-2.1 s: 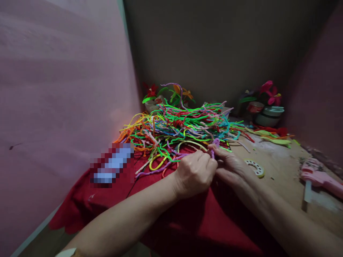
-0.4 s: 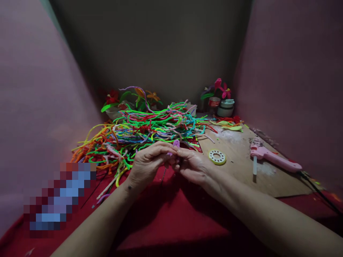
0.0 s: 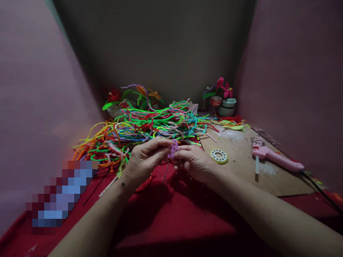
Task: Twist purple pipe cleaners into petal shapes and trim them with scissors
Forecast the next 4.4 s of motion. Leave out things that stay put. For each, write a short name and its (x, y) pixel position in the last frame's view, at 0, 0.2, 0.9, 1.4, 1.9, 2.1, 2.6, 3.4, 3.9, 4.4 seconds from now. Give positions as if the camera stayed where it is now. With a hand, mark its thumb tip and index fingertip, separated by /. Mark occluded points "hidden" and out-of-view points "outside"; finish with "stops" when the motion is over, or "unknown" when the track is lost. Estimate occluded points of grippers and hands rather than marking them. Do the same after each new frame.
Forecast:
purple pipe cleaner petal: (173, 149) (173, 150) (171, 151) (171, 153) (175, 148) (171, 149) (175, 151) (173, 158) (178, 153) (175, 147)
left hand: (169, 151)/(173, 149) (168, 153)/(172, 154) (165, 161)/(169, 162) (173, 168)/(180, 164) (173, 157)/(174, 156) (173, 155)/(168, 143) (177, 163)/(179, 155) (180, 170)/(180, 145) (179, 163)/(181, 149) (175, 153)/(173, 160)
right hand: (174, 158)/(171, 155) (173, 160)/(171, 158) (174, 159)/(170, 160) (178, 163)/(170, 165) (171, 160)/(171, 159) (169, 158)/(171, 161) (171, 158)/(172, 162) (175, 149)/(175, 153) (179, 144)/(180, 150) (178, 148)/(178, 156)

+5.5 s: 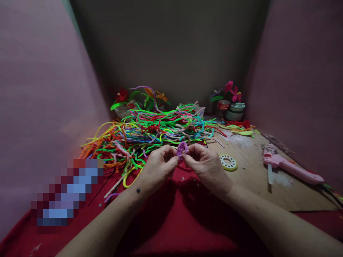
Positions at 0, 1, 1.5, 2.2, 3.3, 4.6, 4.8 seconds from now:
purple pipe cleaner petal: (182, 150) (182, 149) (183, 151) (185, 158) (183, 149) (179, 155) (180, 155)
left hand: (183, 158)/(180, 159) (182, 155)/(178, 161) (185, 159)/(181, 163) (185, 165)/(184, 161) (186, 159)/(180, 165) (183, 159)/(182, 165) (181, 158)/(182, 165)
right hand: (184, 156)/(183, 157) (186, 149)/(186, 153) (182, 154)/(188, 160) (186, 151)/(186, 153) (183, 154)/(179, 155) (177, 165)/(181, 174) (177, 166)/(184, 174)

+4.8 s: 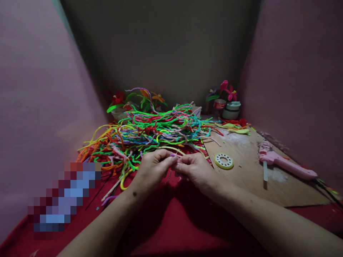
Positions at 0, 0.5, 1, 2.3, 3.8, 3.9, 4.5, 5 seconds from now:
purple pipe cleaner petal: (175, 156) (180, 150) (181, 152) (183, 152) (187, 152) (188, 152) (186, 151) (176, 155)
right hand: (173, 166)/(180, 175) (177, 155)/(179, 159) (176, 157)/(182, 162) (179, 154)/(178, 160) (179, 156)/(181, 161) (179, 157)/(181, 161) (178, 153)/(178, 156) (177, 151)/(173, 155)

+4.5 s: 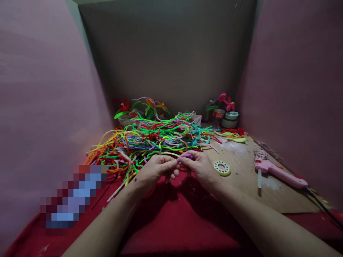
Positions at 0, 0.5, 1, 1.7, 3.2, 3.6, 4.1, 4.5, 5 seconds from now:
purple pipe cleaner petal: (186, 157) (178, 161) (181, 159) (181, 147) (219, 148) stops
long purple pipe cleaner: (120, 197) (120, 197) (120, 197) hidden hidden (151, 158) (181, 155) (181, 158) (178, 158)
left hand: (179, 161)/(180, 170) (177, 161)/(174, 173) (176, 162)/(175, 172) (182, 151)/(180, 161) (166, 168)/(166, 173) (153, 132)/(153, 135) (170, 144)/(170, 148) (165, 144)/(165, 144) (158, 142)/(160, 141)
right hand: (179, 159)/(179, 162) (179, 157)/(175, 160) (189, 145)/(178, 154) (189, 155)/(181, 153) (181, 173)/(173, 162) (177, 168)/(174, 161) (184, 157)/(175, 152) (190, 152)/(184, 161) (201, 145)/(197, 146)

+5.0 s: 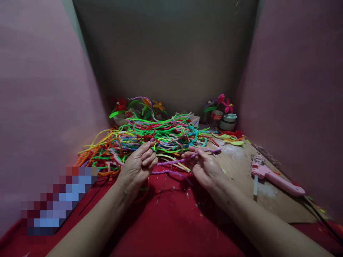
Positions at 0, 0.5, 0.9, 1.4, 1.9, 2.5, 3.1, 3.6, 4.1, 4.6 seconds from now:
long purple pipe cleaner: (171, 162) (166, 162) (162, 158) (160, 155) (159, 151) (164, 146) (161, 141) (151, 141) (157, 148) (174, 155)
left hand: (151, 144)/(154, 144) (143, 141)/(145, 141) (134, 138)/(137, 138) (132, 140)/(129, 140) (105, 130)/(126, 128) (174, 157)/(174, 162) (172, 158)/(172, 161) (165, 153)/(163, 153) (145, 144)/(144, 143) (172, 157)/(171, 158)
right hand: (196, 149)/(193, 149) (196, 146)/(193, 147) (194, 148)/(190, 149) (193, 150)/(191, 150) (191, 154)/(191, 150) (181, 166)/(180, 164) (176, 169)/(177, 178) (174, 174)/(172, 181) (197, 152)/(185, 150) (182, 160)/(178, 160)

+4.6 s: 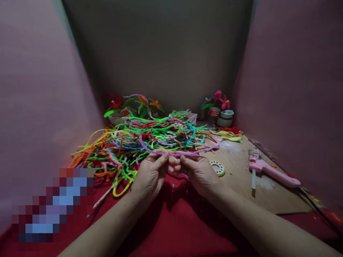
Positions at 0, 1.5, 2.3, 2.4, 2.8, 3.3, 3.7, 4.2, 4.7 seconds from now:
long purple pipe cleaner: (173, 153) (168, 154) (166, 156) (167, 157) (166, 155) (167, 157) (165, 158) (167, 159) (169, 162)
left hand: (171, 154)/(169, 155) (177, 162)/(177, 163) (172, 158)/(170, 159) (172, 159)/(170, 160) (173, 158)/(171, 163) (175, 161)/(174, 166) (170, 157)/(168, 161) (174, 159)/(170, 164) (175, 163)/(172, 169)
right hand: (181, 157)/(177, 157) (176, 169)/(175, 174) (178, 166)/(173, 174) (178, 166)/(175, 178) (176, 168)/(178, 176) (174, 169)/(172, 177) (173, 170)/(171, 176) (173, 169)/(171, 177) (175, 168)/(177, 172)

